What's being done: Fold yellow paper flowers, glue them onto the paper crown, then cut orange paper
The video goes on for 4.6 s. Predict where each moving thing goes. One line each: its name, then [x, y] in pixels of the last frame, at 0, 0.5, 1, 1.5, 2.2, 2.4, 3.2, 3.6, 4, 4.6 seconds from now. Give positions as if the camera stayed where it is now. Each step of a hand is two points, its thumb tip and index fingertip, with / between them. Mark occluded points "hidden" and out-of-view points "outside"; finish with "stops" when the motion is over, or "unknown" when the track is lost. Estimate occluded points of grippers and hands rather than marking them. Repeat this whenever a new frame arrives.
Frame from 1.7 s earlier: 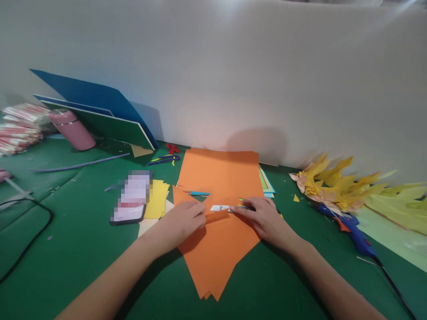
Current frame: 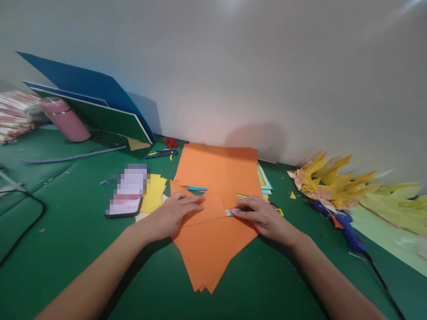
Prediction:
utility knife with silver blade: [238, 212] [239, 214] [238, 217] [234, 220] [225, 224] [222, 224] [216, 225] [216, 226] [217, 226] [209, 228]
left hand: [178, 216]/[207, 209] [175, 218]/[207, 208] [175, 218]/[206, 209] [176, 219]/[207, 208] [186, 213]/[205, 210] [189, 212]/[205, 211] [187, 213]/[205, 213] [178, 218]/[196, 223] [175, 226]/[196, 223] [171, 219]/[196, 223]
right hand: [240, 215]/[227, 214] [245, 218]/[230, 215] [244, 222]/[227, 218] [239, 225]/[222, 221] [231, 228]/[213, 224] [228, 229]/[212, 225] [224, 229]/[207, 227] [224, 230]/[206, 227] [225, 230]/[209, 228] [218, 232]/[201, 229]

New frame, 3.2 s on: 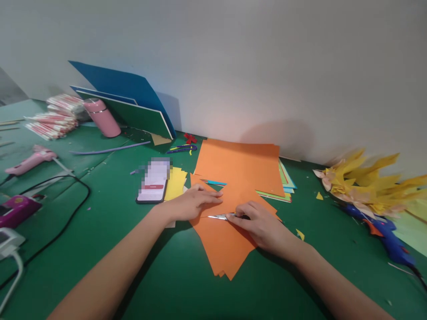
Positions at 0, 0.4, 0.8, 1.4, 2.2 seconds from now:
left hand: [206, 204]/[223, 204] [198, 207]/[214, 213] [196, 214]/[215, 213] [192, 208]/[214, 213] [201, 208]/[215, 208]

